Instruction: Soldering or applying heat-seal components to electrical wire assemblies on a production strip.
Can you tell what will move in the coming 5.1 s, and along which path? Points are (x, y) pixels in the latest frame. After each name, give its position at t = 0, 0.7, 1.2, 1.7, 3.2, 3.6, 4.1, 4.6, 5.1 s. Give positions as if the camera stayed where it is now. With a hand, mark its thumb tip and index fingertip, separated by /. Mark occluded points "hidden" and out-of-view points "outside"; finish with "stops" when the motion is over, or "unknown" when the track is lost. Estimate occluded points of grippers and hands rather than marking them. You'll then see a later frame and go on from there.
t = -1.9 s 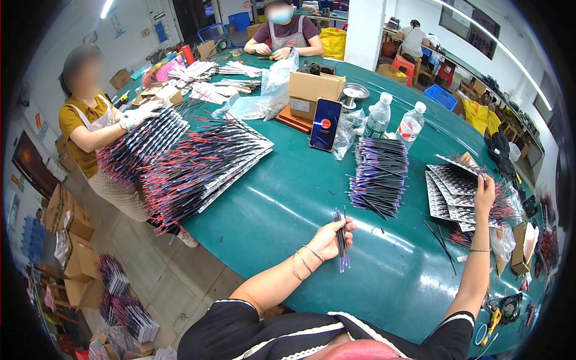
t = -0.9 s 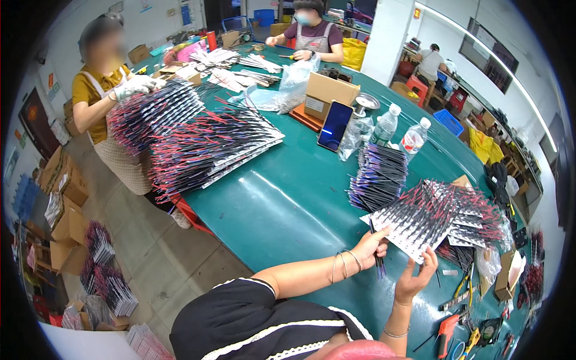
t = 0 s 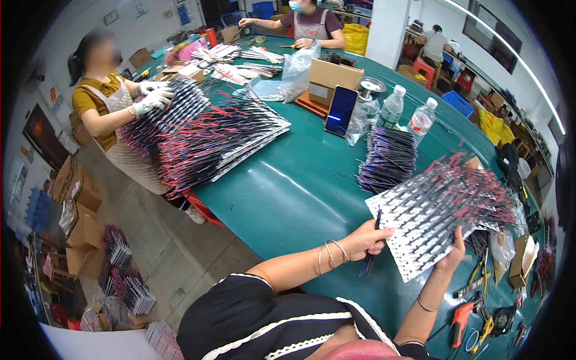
bunch of black and purple wires: (373, 245) (344, 190) (351, 205) (353, 214) (402, 319) (400, 292) hidden hidden hidden
white circuit panel with red and black wires: (423, 218) (410, 254) (402, 259) (408, 259) stops
orange soldering gun: (462, 316) (462, 316) (462, 316) (462, 316) (450, 308) (444, 265) (435, 251) (435, 262) (429, 268)
left hand: (395, 231)/(394, 230) (354, 189)/(358, 184) (361, 208)/(364, 210) (363, 218)/(365, 222) (400, 339)/(410, 329) (400, 309)/(407, 300) (390, 300)/(394, 293) (395, 303)/(404, 295) (392, 313)/(400, 305)
right hand: (459, 227)/(452, 217) (426, 281)/(426, 268) (412, 284)/(412, 274) (436, 319)/(434, 318) (421, 342)/(445, 302) (470, 331)/(485, 316) outside outside outside

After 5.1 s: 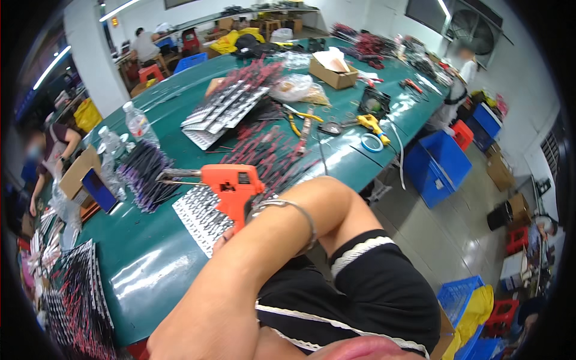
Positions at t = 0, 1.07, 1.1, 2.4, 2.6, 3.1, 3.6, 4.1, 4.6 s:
bunch of black and purple wires: hidden (239, 214) (238, 215) (214, 223) (228, 223) (280, 219) (184, 233) (201, 236) (163, 255)
orange soldering gun: (230, 184) (243, 142) (240, 141) (197, 159) (215, 159) (280, 159) (312, 164) (345, 155) (266, 208)
left hand: (254, 238)/(253, 226) (258, 209)/(256, 205) (256, 209)/(255, 205) (229, 215)/(229, 211) (243, 218)/(241, 213) (294, 221)/(289, 216) (191, 232)/(189, 230) (207, 236)/(203, 235) (166, 246)/(168, 243)
right hand: outside (355, 207)/(367, 196) (364, 205)/(375, 198) (366, 175)/(371, 173) (370, 177)/(374, 173) (326, 221)/(304, 205) (309, 197)/(297, 181) (331, 187)/(322, 164) (266, 231)/(253, 216)

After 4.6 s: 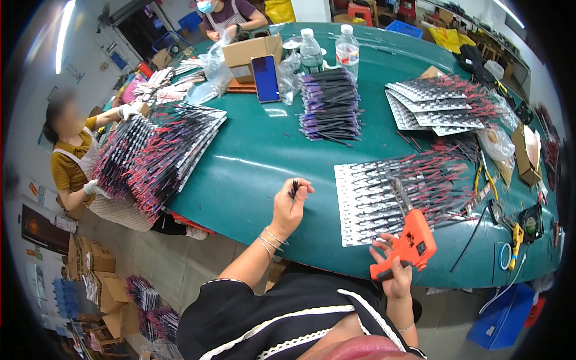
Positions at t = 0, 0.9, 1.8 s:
bunch of black and purple wires: (294, 189) (304, 172) (325, 230)
orange soldering gun: (415, 238) (408, 225) (396, 282)
left hand: (305, 186)/(308, 183) (308, 176)/(313, 173) (330, 234)/(327, 231)
right hand: (398, 259)/(398, 232) (389, 241)/(393, 221) (381, 299)/(380, 285)

